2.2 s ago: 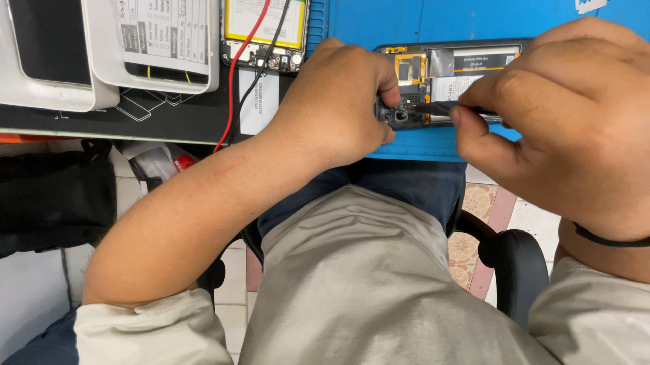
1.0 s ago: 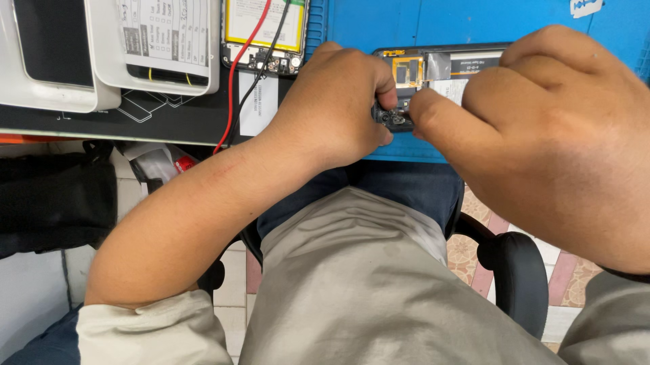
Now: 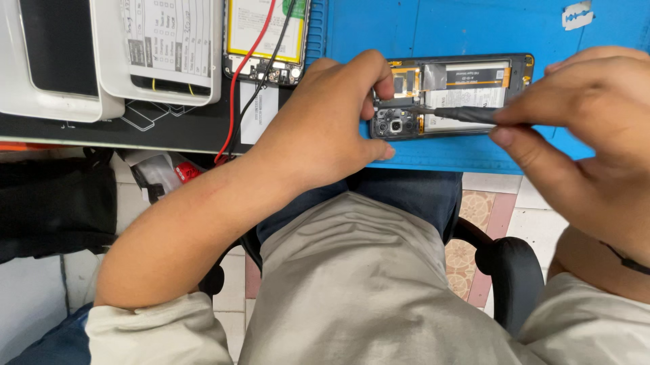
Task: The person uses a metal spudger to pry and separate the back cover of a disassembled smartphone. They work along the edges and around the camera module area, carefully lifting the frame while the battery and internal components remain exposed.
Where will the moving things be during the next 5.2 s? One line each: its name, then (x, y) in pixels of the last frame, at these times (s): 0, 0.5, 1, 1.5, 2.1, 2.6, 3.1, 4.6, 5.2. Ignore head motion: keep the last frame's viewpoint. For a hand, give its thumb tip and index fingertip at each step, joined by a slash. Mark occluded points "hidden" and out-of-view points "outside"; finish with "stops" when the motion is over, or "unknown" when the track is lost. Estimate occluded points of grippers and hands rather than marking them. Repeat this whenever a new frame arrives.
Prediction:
opened smartphone with exposed battery: (451, 96) (463, 93) (460, 95) (461, 95) (458, 96) (454, 96) (454, 96) (436, 93) (445, 98)
metal screwdriver-like pry tool: (471, 115) (460, 119) (455, 120) (448, 123) (456, 122) (476, 121) (476, 123) hidden (395, 129)
left hand: (384, 160)/(379, 101) (381, 153)/(380, 106) (379, 152)/(373, 103) (385, 152)/(373, 107) (390, 153)/(378, 110) (389, 147)/(383, 124) (391, 146)/(386, 125) (389, 143)/(382, 122) (389, 146)/(380, 123)
right hand: (497, 131)/(512, 111) (474, 113)/(483, 116) (472, 102)/(485, 116) (459, 120)/(477, 127) (471, 120)/(490, 127) (493, 117)/(515, 128) (491, 119)/(517, 127) (448, 130)/(410, 115) (432, 163)/(415, 123)

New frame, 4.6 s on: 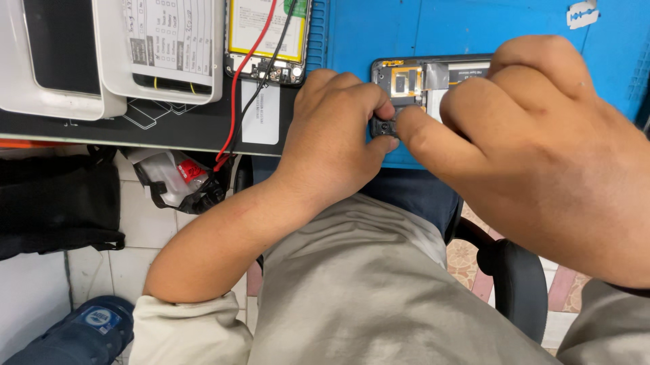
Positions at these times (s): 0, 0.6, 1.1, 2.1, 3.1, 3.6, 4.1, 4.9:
opened smartphone with exposed battery: (439, 93) (447, 98) (449, 99) (452, 101) (454, 93) (452, 96) (459, 92) (453, 100)
metal screwdriver-like pry tool: hidden (398, 130) (399, 133) (476, 131) (443, 135) (526, 23) (526, 17) (527, 9)
left hand: (391, 143)/(384, 122) (391, 145)/(382, 123) (389, 145)/(383, 123) (391, 143)/(382, 126) (375, 108)/(363, 98) (387, 152)/(381, 64) (387, 140)/(360, 28) (396, 145)/(372, 32)
right hand: (450, 132)/(412, 116) (434, 164)/(417, 124) (439, 165)/(418, 138) (497, 145)/(508, 133) (453, 133)/(467, 127) (572, 42)/(563, 27) unknown

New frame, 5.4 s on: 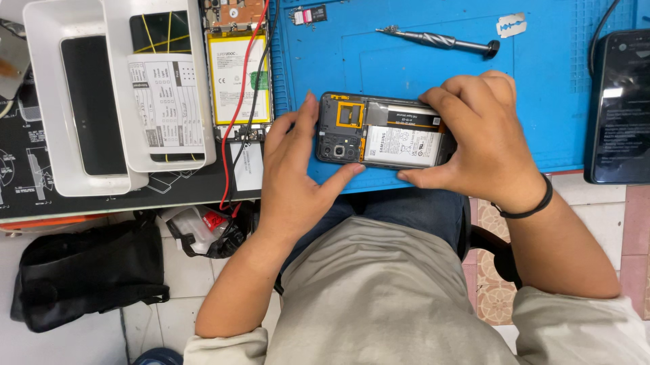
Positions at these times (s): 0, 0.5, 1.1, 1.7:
right hand: (404, 178)/(425, 101) (383, 195)/(375, 151) (361, 202)/(379, 159) (493, 155)/(534, 116)

